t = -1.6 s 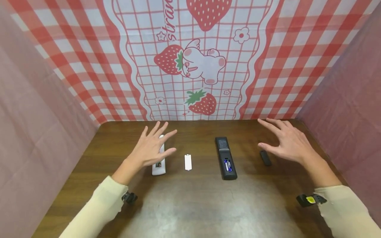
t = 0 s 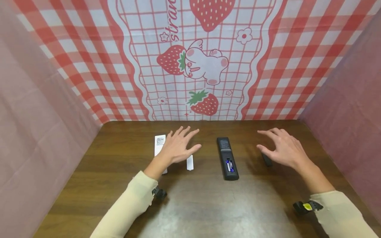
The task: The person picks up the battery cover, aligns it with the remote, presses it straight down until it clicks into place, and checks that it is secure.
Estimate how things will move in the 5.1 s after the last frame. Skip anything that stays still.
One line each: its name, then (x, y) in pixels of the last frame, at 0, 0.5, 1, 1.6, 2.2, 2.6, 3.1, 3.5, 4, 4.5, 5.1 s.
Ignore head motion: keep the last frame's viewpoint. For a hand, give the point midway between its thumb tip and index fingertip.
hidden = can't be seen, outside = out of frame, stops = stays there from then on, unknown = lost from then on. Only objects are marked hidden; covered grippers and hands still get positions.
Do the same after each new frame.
left hand: (203, 137) (208, 134) (215, 134) (223, 133) (225, 134) (226, 135) (227, 136) (227, 138) (228, 142) stops
right hand: (261, 140) (261, 141) (263, 140) (263, 140) (265, 145) (266, 149) (265, 152) (266, 153) stops

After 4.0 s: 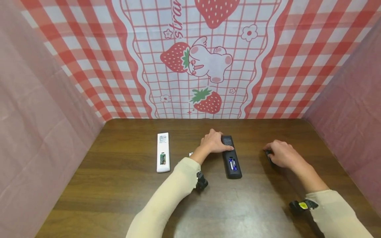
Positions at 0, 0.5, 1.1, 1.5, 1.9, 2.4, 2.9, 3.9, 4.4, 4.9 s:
right hand: (270, 153) (270, 153) (269, 154) (270, 154) (272, 153) (272, 153) (272, 152) (271, 150) (271, 147) (272, 143)

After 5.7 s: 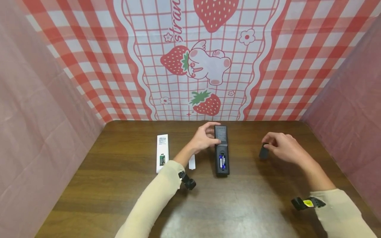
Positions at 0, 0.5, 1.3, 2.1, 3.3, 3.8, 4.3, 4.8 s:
black remote control: (221, 150) (218, 148) (214, 145) (214, 144) (213, 143) stops
black battery cover: (264, 151) (260, 151) (255, 151) (248, 151) (239, 151) (236, 149) (233, 149) (231, 149)
left hand: (223, 133) (219, 132) (215, 129) (215, 128) stops
right hand: (265, 145) (262, 144) (258, 144) (251, 145) (244, 144) (241, 143) (238, 142) (236, 143)

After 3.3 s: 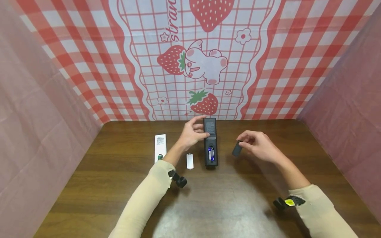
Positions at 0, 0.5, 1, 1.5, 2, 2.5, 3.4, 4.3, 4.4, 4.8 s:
black battery cover: (237, 149) (234, 148) (230, 148) (229, 148) (225, 149) (222, 151) (218, 152) stops
right hand: (242, 143) (238, 142) (235, 141) (233, 142) (230, 142) (227, 143) (221, 146) (219, 146) stops

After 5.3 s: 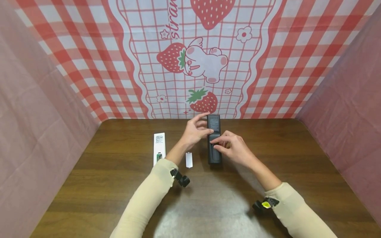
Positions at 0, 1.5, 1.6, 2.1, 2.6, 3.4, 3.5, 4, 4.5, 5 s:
right hand: (216, 144) (221, 139) (221, 137) (222, 134) (220, 135) (220, 135) (221, 135) stops

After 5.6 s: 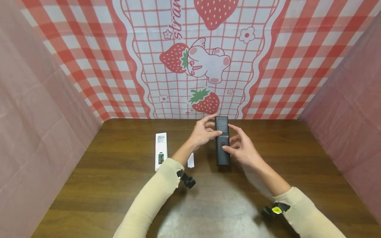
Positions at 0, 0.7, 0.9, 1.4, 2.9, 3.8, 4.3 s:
black remote control: (223, 141) (226, 141) (226, 143) (225, 148) (225, 155) stops
black battery cover: (224, 153) (227, 154) (227, 155) (226, 160) (226, 164) stops
left hand: (223, 124) (226, 125) (226, 126) (225, 130) (224, 141) stops
right hand: (229, 136) (232, 136) (231, 138) (230, 142) (230, 149) stops

